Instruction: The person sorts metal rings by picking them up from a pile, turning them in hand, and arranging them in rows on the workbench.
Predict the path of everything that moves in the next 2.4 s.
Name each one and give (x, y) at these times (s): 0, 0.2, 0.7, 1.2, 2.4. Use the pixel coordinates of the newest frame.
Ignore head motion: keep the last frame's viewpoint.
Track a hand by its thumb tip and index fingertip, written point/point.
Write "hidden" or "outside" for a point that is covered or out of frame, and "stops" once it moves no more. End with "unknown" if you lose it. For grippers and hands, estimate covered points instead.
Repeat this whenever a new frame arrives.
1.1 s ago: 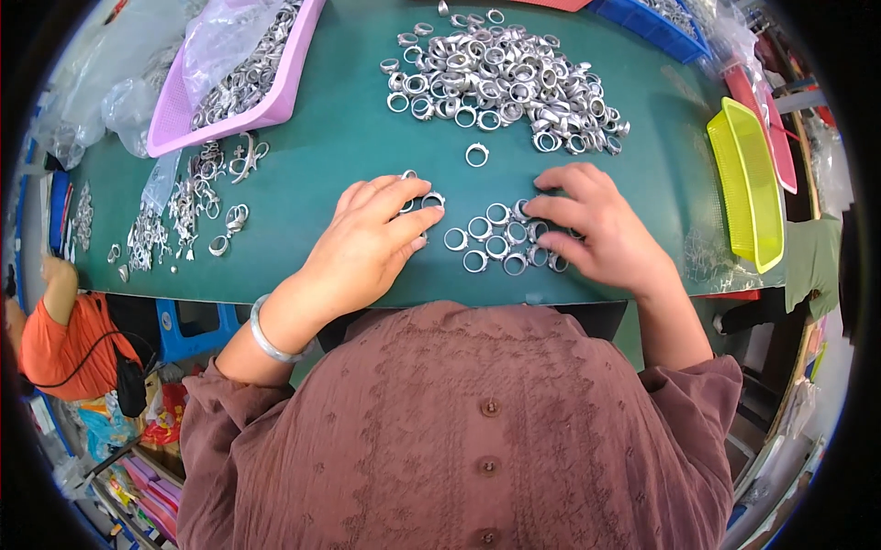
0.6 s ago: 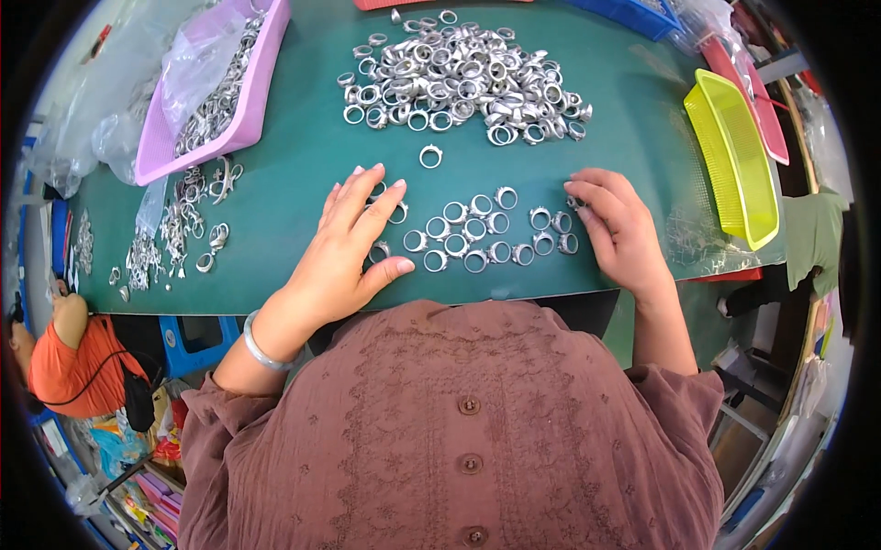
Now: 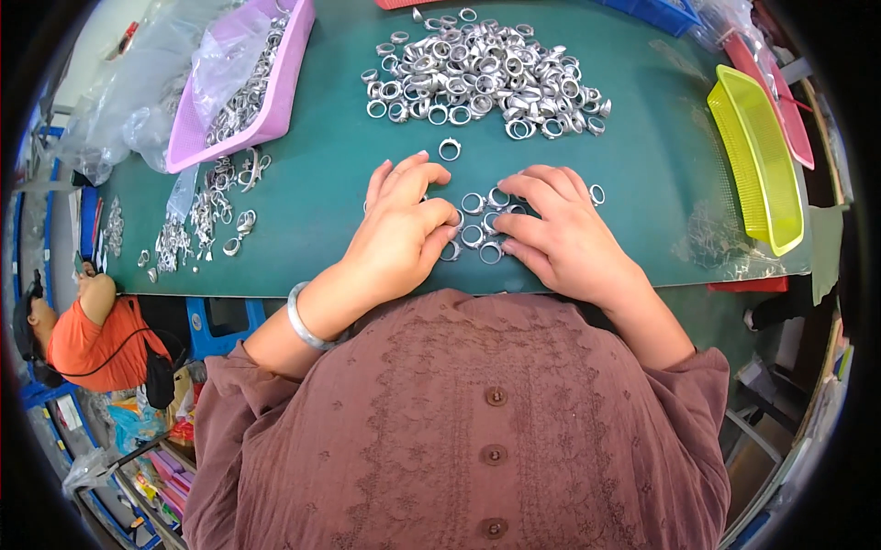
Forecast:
silver ring with broad face: (456, 219) (455, 219) (430, 186) (431, 184) (453, 225)
silver ring: (449, 150) (449, 150) (449, 150) (449, 150) (451, 167)
left hand: (446, 229)/(450, 216) (443, 219)/(445, 214) (423, 181)/(435, 186) (424, 184)/(432, 186) (447, 174)/(454, 152)
right hand: (513, 245)/(506, 225) (515, 243)/(509, 223) (516, 242)/(505, 213) (515, 238)/(506, 215) (543, 162)/(535, 153)

